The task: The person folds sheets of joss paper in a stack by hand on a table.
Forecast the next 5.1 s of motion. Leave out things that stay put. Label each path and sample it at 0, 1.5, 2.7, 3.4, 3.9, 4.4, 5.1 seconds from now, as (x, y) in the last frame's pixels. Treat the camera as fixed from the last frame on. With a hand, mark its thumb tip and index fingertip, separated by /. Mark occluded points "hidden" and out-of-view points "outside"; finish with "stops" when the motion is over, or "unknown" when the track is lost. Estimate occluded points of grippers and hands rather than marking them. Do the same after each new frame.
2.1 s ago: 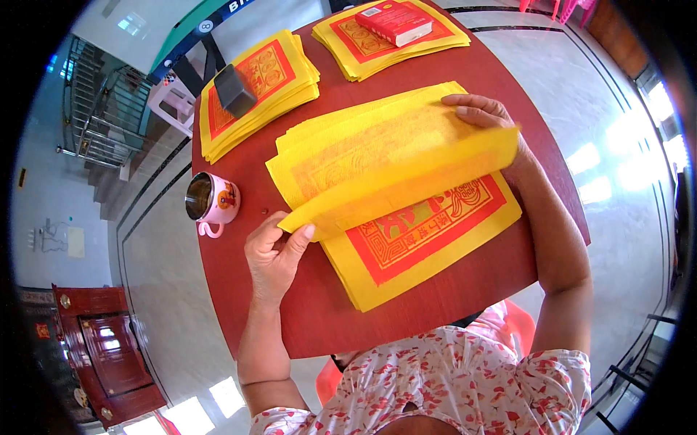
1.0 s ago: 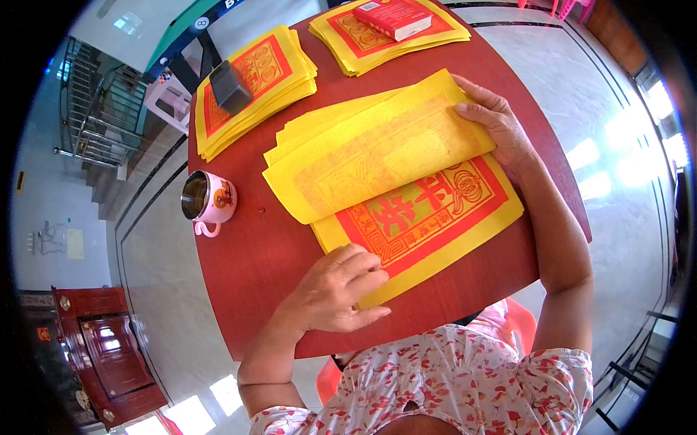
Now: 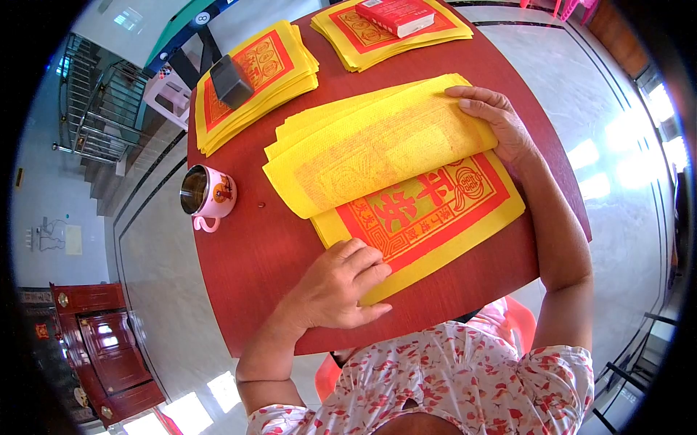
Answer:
left hand: (384, 306)/(386, 272) (357, 287)/(359, 281) (290, 215)/(282, 215) (383, 307)/(386, 272) (383, 303)/(384, 272) (366, 286)/(367, 268) (308, 220)/(304, 220)
right hand: (461, 103)/(448, 92) (457, 107)/(443, 96) (460, 112)/(446, 109) (462, 94)/(450, 78) (459, 99)/(445, 91) (459, 98)/(445, 92) (475, 80)/(446, 92)

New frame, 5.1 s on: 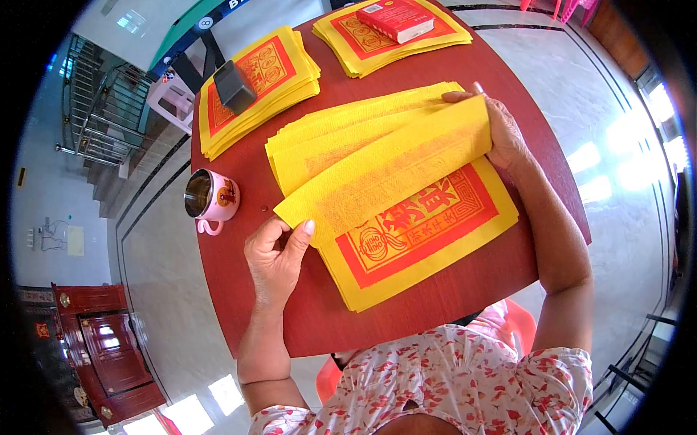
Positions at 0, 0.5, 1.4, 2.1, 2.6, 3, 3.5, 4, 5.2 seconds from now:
left hand: (309, 223)/(306, 223) (305, 219)/(303, 236) (384, 306)/(382, 275) (383, 301)/(383, 272) (381, 301)/(382, 273) (378, 299)/(381, 273) (357, 281)/(358, 264) (310, 227)/(304, 224) (382, 302)/(375, 276)
right hand: (473, 86)/(445, 97) (466, 114)/(445, 107) (456, 110)/(448, 81) (455, 112)/(442, 101) (456, 110)/(443, 101) (456, 111)/(442, 102) (456, 111)/(442, 101) (466, 96)/(444, 103) (455, 116)/(442, 102)

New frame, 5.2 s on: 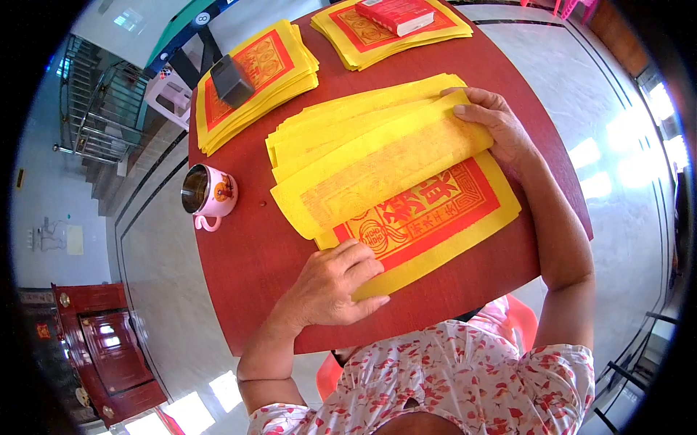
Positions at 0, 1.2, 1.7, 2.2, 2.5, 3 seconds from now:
left hand: (382, 298)/(376, 271) (377, 293)/(376, 270) (359, 264)/(348, 259) (325, 242)/(313, 242) (304, 221)/(294, 232) (298, 214)/(290, 228)
right hand: (456, 108)/(443, 95) (456, 107)/(444, 97) (457, 106)/(443, 95) (458, 104)/(445, 97) (472, 90)/(450, 95) (458, 115)/(444, 99)

